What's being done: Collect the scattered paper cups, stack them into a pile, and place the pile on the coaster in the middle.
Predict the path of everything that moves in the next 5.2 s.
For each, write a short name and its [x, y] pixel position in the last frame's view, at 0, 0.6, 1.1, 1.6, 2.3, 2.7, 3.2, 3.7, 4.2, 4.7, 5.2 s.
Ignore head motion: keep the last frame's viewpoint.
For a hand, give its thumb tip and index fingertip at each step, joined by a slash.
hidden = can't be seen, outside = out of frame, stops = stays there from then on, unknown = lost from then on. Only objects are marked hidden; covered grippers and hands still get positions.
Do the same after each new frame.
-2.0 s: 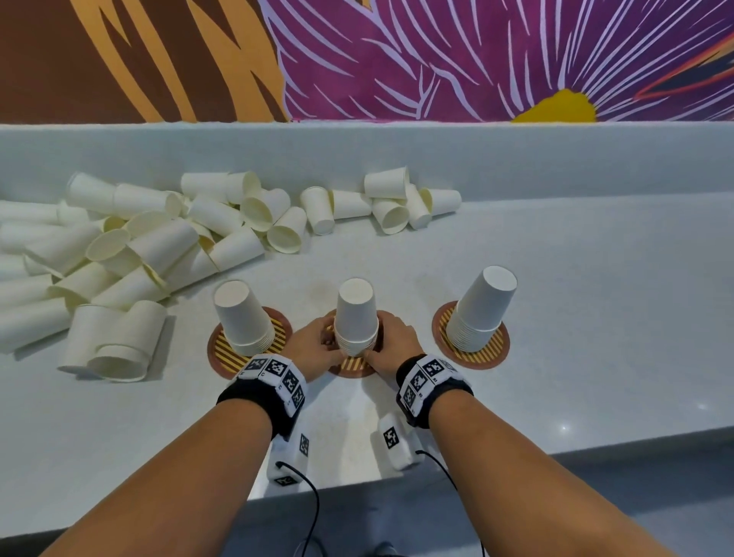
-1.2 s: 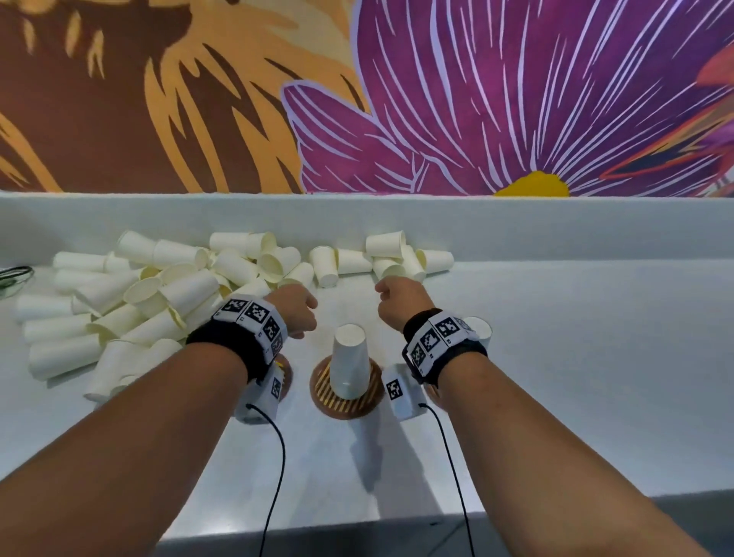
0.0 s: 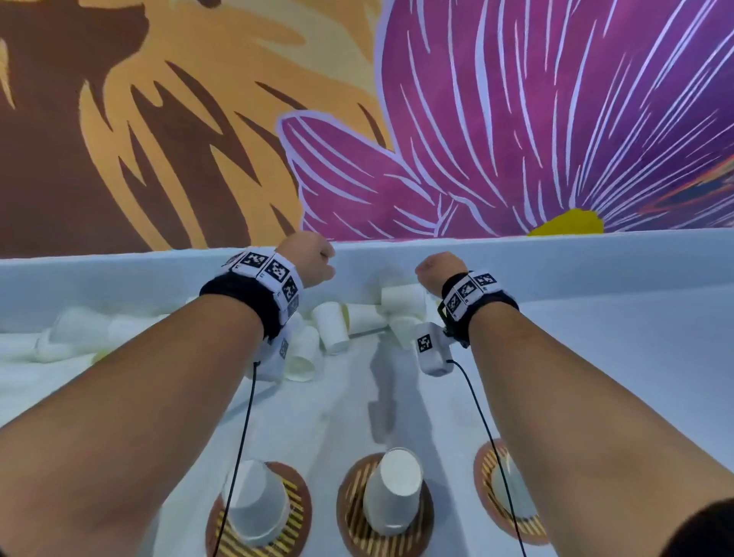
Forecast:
stack of white paper cups: [403, 300] [379, 286] [356, 295] [342, 305] [358, 300] [352, 308] [363, 299] [359, 302] [350, 300] [325, 296] [322, 309]
white paper cup: [404, 328] [404, 328] [400, 323] [380, 295] hidden hidden hidden hidden hidden hidden hidden
white paper cup: [427, 308] [427, 308] [427, 308] [418, 312] [406, 319] [406, 308] hidden hidden hidden hidden hidden
white paper cup: [463, 308] [463, 308] [463, 308] [463, 308] [463, 308] [463, 308] [463, 308] [438, 298] [373, 269] hidden hidden
white paper cup: [365, 318] [365, 318] [365, 318] [365, 318] [365, 318] [365, 318] [365, 318] [365, 318] [365, 318] [360, 325] [365, 289]
left hand: [329, 266]/[323, 259] [366, 299]/[355, 260] [353, 317]/[343, 287] [339, 333]/[329, 301] [351, 326]/[342, 296] [346, 335]/[333, 307] [362, 332]/[346, 305] [355, 333]/[340, 305] [346, 332]/[332, 300] [325, 331]/[306, 300] [317, 341]/[300, 311]
right hand: [423, 272]/[419, 273] [411, 281]/[393, 274] [409, 324]/[412, 322] [409, 280]/[400, 271] [414, 316]/[409, 294] [411, 298]/[415, 297] [401, 273]/[397, 287] [434, 311]/[446, 296] [399, 262]/[391, 270] [379, 342]/[355, 320] [383, 278]/[386, 285]

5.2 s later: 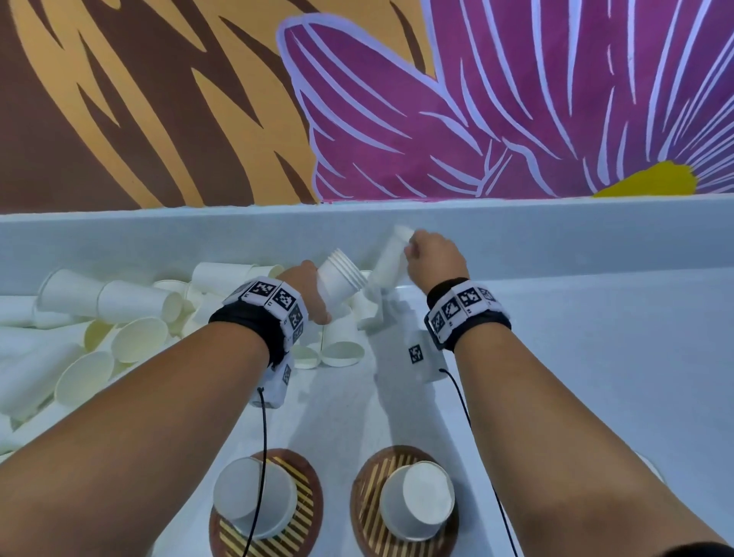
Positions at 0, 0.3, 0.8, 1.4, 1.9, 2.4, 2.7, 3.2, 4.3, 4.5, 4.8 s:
stack of white paper cups: [338, 280] [338, 268] [325, 273] [330, 280] [336, 278] [311, 285] [298, 291] [300, 283] [216, 307] [217, 310] [218, 315]
white paper cup: [342, 341] [342, 341] [342, 341] [342, 341] [342, 341] [337, 341] [361, 269] [322, 272] hidden hidden hidden
white paper cup: [306, 349] [306, 349] [306, 349] [306, 349] [306, 349] [306, 349] [306, 349] [306, 349] [291, 315] [278, 270] [251, 268]
left hand: [331, 319]/[313, 282] [336, 312]/[313, 278] [323, 317]/[298, 283] [326, 323]/[303, 289] [330, 326]/[307, 290] [309, 331]/[283, 298] [289, 342]/[266, 301] [292, 337]/[274, 283] [205, 363]/[180, 318] [199, 368]/[177, 317] [207, 375]/[181, 330]
right hand: [411, 247]/[414, 254] [374, 248]/[361, 252] [388, 296]/[374, 289] [384, 303]/[375, 275] [380, 264]/[355, 257] [374, 354]/[350, 336] [399, 272]/[387, 265] [351, 270]/[326, 268] [300, 318]/[310, 318] [309, 273]/[306, 287] [281, 266]/[279, 287]

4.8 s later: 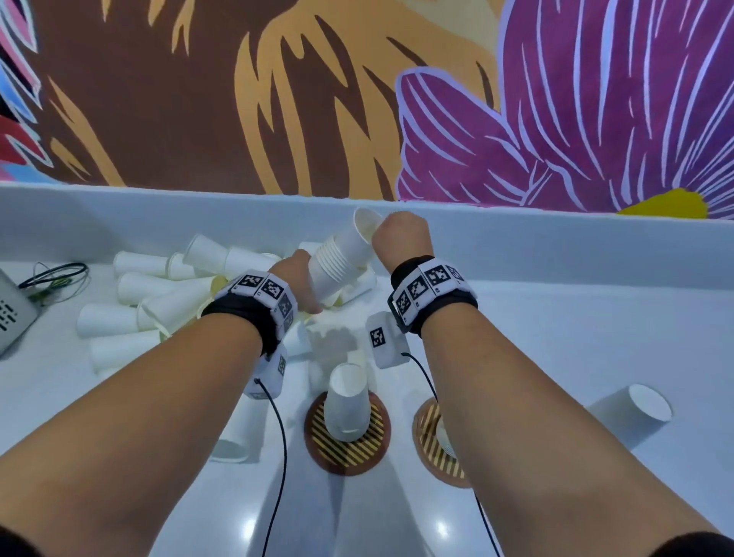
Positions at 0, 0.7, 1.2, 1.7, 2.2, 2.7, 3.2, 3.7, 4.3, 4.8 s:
stack of white paper cups: [334, 265] [313, 275] [313, 278] [326, 266] [316, 286] [356, 294] [484, 306] [641, 333] [649, 389] [640, 391]
white paper cup: [333, 370] [333, 370] [359, 306] [341, 248] hidden hidden hidden hidden hidden hidden
left hand: [323, 307]/[305, 274] [305, 318]/[287, 287] [300, 326]/[284, 286] [311, 311]/[296, 268] [296, 322]/[294, 274] [325, 312]/[332, 262] [497, 324]/[457, 262] [674, 369]/[619, 313] [662, 408]/[638, 355] [646, 410]/[623, 362]
right hand: [387, 231]/[389, 242] [359, 346]/[359, 352] [369, 295]/[374, 297] [347, 235]/[335, 221] [317, 310]/[330, 253] [364, 339]/[389, 281] [487, 365]/[508, 313] [626, 394]/[645, 350] [619, 428]/[640, 389] [617, 434]/[633, 393]

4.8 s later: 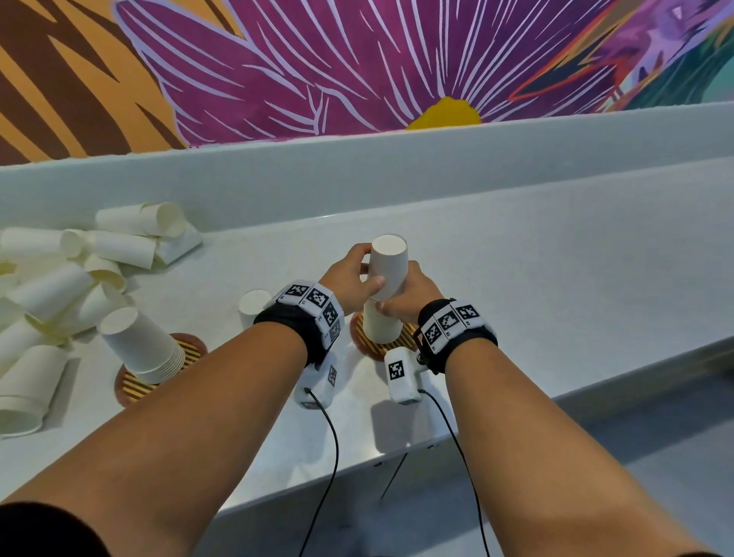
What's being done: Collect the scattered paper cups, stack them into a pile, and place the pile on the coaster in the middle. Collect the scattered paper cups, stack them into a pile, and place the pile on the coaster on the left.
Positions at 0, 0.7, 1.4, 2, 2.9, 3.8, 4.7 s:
stack of white paper cups: [388, 266] [377, 262] [373, 261] stops
stack of white paper cups: [26, 392] [26, 392] [26, 392] [26, 392] [26, 392] [26, 392] [10, 319]
left hand: [383, 278]/[372, 245] [372, 272]/[362, 244] [356, 284]/[346, 264] [294, 294]/[293, 275] outside/[4, 276] outside outside
right hand: [376, 305]/[395, 272] [364, 299]/[386, 268] [381, 299]/[390, 299] [328, 287]/[338, 292] [59, 263]/[73, 272] outside/[14, 343] outside/[19, 290]

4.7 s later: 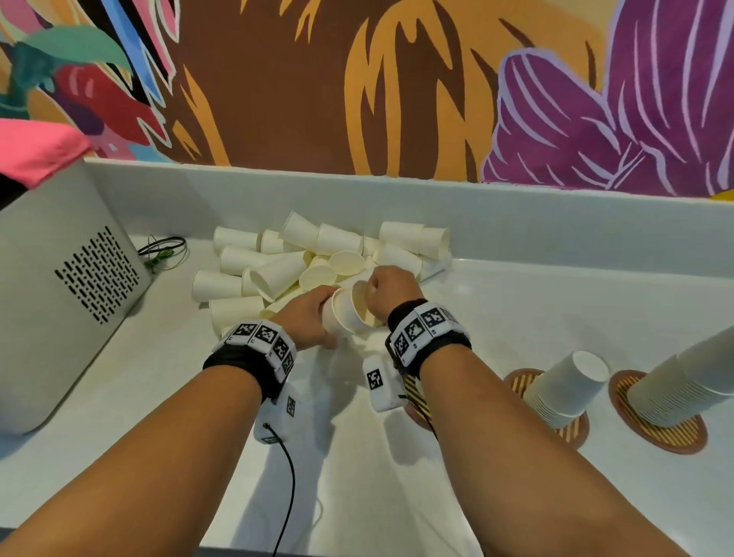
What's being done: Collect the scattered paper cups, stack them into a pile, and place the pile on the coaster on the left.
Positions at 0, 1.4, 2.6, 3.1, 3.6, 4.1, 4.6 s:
stack of white paper cups: [345, 310] [311, 276] [333, 274] [335, 278] [320, 275] [311, 284] [290, 285]
white paper cup: hidden hidden hidden hidden [393, 291] [319, 247] hidden
left hand: [336, 347]/[340, 296] [309, 305]/[292, 266] [330, 311]/[316, 272] [336, 311]/[320, 273] [322, 305]/[304, 268] [316, 312]/[296, 281] [295, 319]/[270, 286]
right hand: [368, 285]/[372, 291] [365, 290]/[374, 263] [365, 249]/[358, 249] unknown

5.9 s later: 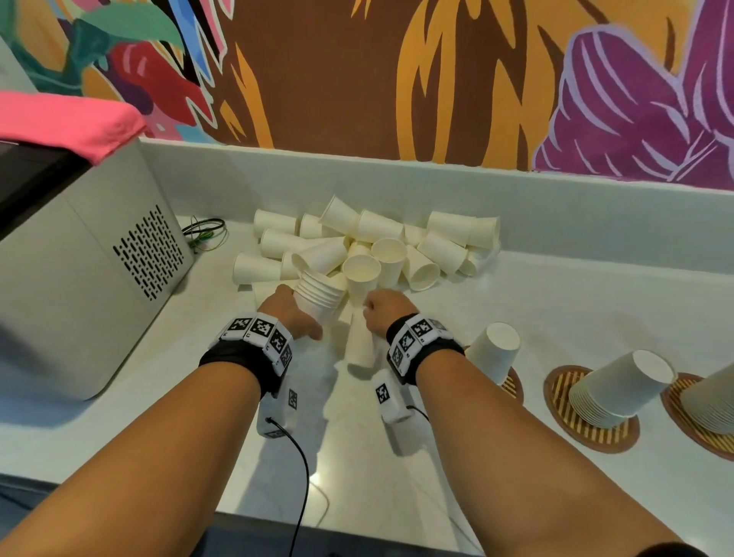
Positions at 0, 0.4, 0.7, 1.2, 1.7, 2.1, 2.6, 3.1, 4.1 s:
stack of white paper cups: [318, 296] [329, 289] [323, 281] [331, 275] [341, 258] [349, 254] [363, 243] [358, 243] [349, 253]
white paper cup: [361, 340] [336, 256] hidden hidden hidden hidden hidden hidden hidden
white paper cup: [361, 277] [359, 268] [358, 262] [365, 212] hidden hidden hidden hidden hidden
white paper cup: [388, 260] [388, 260] [388, 260] [386, 255] [385, 250] [399, 216] [373, 203] hidden hidden
left hand: [327, 338]/[299, 308] [337, 324]/[313, 296] [332, 322]/[307, 296] [339, 313]/[313, 285] [344, 297]/[319, 267] [353, 290]/[330, 263] [366, 276]/[344, 244] [362, 280]/[339, 250] [344, 295]/[333, 255]
right hand: [366, 311]/[367, 310] [351, 236]/[346, 244] [366, 293]/[361, 287] [379, 212]/[365, 212] [389, 274]/[382, 272] [405, 217]/[398, 214] [390, 201]/[377, 206] [401, 287]/[402, 281] [386, 233]/[373, 223]

